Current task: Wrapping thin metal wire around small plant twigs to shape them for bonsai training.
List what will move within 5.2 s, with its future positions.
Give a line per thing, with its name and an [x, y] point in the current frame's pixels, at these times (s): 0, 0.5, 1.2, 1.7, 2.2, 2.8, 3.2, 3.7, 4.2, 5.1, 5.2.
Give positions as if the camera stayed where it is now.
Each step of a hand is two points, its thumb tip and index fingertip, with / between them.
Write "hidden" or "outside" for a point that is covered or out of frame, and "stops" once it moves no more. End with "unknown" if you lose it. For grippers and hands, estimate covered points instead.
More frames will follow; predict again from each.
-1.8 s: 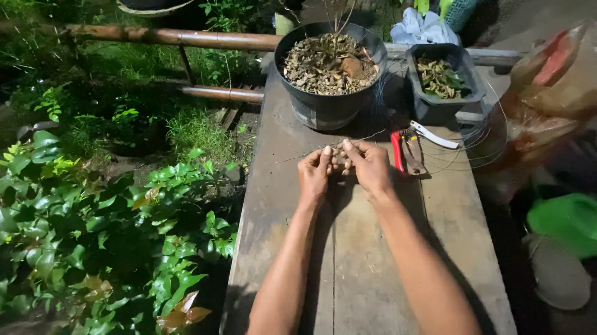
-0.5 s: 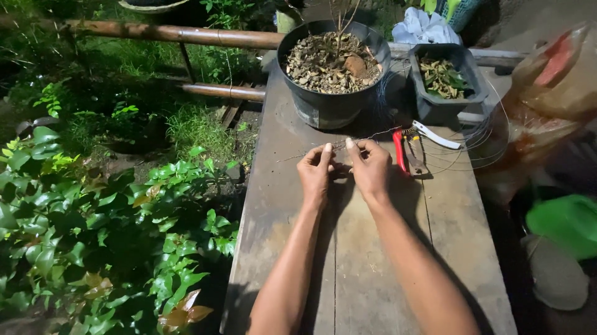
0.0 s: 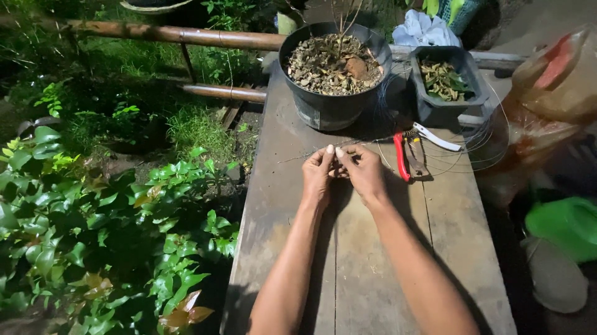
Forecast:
thin kinked metal wire piece: [354, 145] [352, 159] [350, 158] [352, 160] [349, 156] [348, 151] [349, 151] [351, 146] [352, 147] [355, 144] [356, 144]
left hand: [335, 147]/[338, 150] [332, 150]/[332, 153] [337, 152]/[339, 155] [333, 155]/[336, 154] [331, 153]/[334, 154] [321, 152]/[327, 151] [320, 151]/[325, 152] [316, 148]/[321, 150] [317, 151]/[322, 152] stops
right hand: [339, 151]/[339, 151] [339, 153]/[341, 153] [343, 152]/[345, 150] [344, 151]/[342, 156] [347, 150]/[341, 155] [355, 143]/[347, 151] [353, 146]/[348, 149] [364, 143]/[357, 148] [368, 144]/[360, 146] [376, 140]/[374, 136] [375, 139]/[374, 133]

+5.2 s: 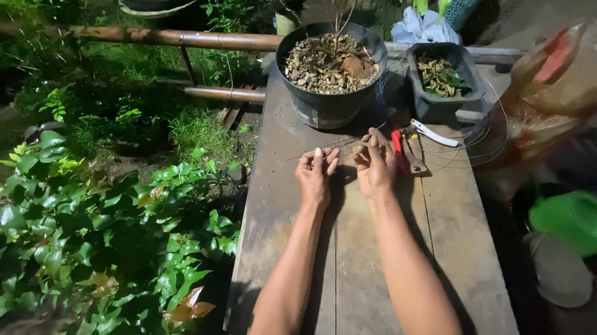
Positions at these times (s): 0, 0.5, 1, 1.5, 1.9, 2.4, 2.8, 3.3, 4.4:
thin kinked metal wire piece: [354, 141] [358, 153] [356, 147] [353, 145] [349, 158] [345, 172] [346, 174] [352, 159] [353, 164]
left hand: [318, 149]/[321, 152] [328, 151]/[330, 158] [329, 150]/[333, 155] [320, 145]/[321, 145] [325, 148]/[328, 151] [334, 150]/[336, 152] [335, 151]/[337, 155] [332, 148]/[333, 149] [327, 152]/[327, 152]
right hand: [373, 136]/[372, 130] [374, 137]/[376, 141] [358, 142]/[358, 144] [366, 139]/[366, 139] [335, 151]/[336, 145] [335, 152]/[337, 151] [335, 151]/[337, 149] [335, 149]/[334, 147] [338, 151]/[335, 153]

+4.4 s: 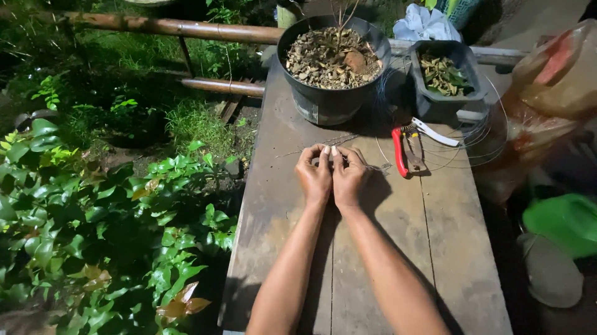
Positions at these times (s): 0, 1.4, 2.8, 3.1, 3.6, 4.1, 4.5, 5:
thin kinked metal wire piece: [353, 162] [348, 158] [337, 158] [337, 158] [336, 157] [334, 157] [336, 152] [332, 148]
left hand: [327, 149]/[327, 149] [329, 149]/[327, 146] [316, 144]/[314, 143] [318, 145]/[317, 146] [316, 147]/[317, 151] [314, 146]/[313, 150] [331, 144]/[332, 146] [317, 142]/[324, 145]

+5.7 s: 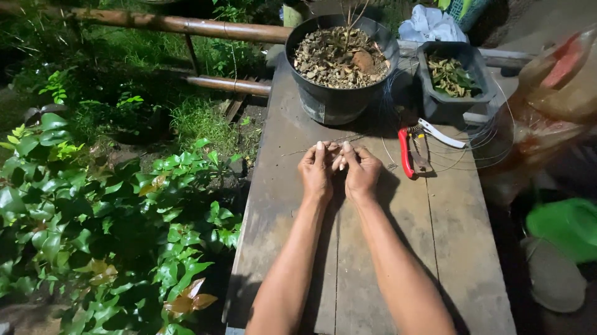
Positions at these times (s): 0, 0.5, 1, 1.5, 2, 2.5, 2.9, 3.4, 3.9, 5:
left hand: [321, 142]/[329, 142] [334, 145]/[329, 141] [320, 142]/[323, 143] [322, 142]/[324, 147] [314, 140]/[317, 143] [320, 140]/[324, 142] [309, 137]/[319, 140] [324, 141]/[329, 141] [335, 144]/[337, 146] [338, 145]/[335, 145]
right hand: [344, 144]/[341, 150] [350, 140]/[346, 151] [363, 137]/[345, 144] [349, 141]/[344, 153] [345, 142]/[339, 151] [335, 146]/[337, 147] [335, 144]/[335, 146] [342, 143]/[339, 147] [343, 141]/[341, 148] [348, 141]/[345, 144]

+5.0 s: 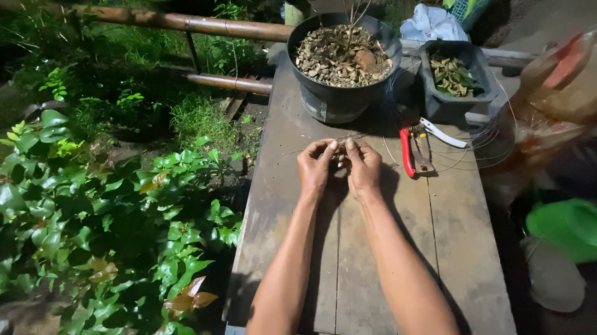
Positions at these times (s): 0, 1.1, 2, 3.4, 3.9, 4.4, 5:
left hand: [339, 143]/[336, 144] [318, 140]/[321, 137] [329, 140]/[326, 140] [326, 139]/[328, 143] [328, 139]/[331, 146] [325, 139]/[327, 144] [338, 142]/[337, 141]

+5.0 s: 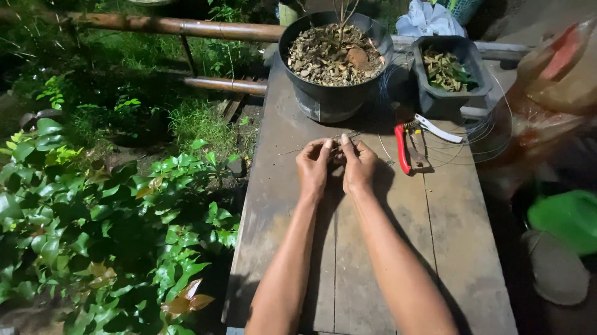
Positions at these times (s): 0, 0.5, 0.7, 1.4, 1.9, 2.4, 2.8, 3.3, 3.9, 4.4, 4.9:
thin kinked metal wire piece: [322, 143] [318, 143] [316, 141] [316, 144] [312, 144] [312, 145] [313, 146] [310, 146] stops
left hand: [332, 141]/[331, 140] [320, 140]/[323, 143] [319, 140]/[320, 142] [326, 141]/[326, 143] [321, 139]/[322, 141] [326, 141]/[325, 143] [328, 141]/[327, 142] [324, 141]/[324, 141] stops
right hand: [341, 134]/[339, 145] [343, 136]/[339, 144] [344, 137]/[340, 144] [351, 134]/[342, 141] [360, 133]/[347, 137] [342, 137]/[338, 146] [344, 137]/[339, 147] [344, 136]/[337, 140] [353, 133]/[344, 136] [345, 135]/[341, 137] [341, 137]/[336, 145]

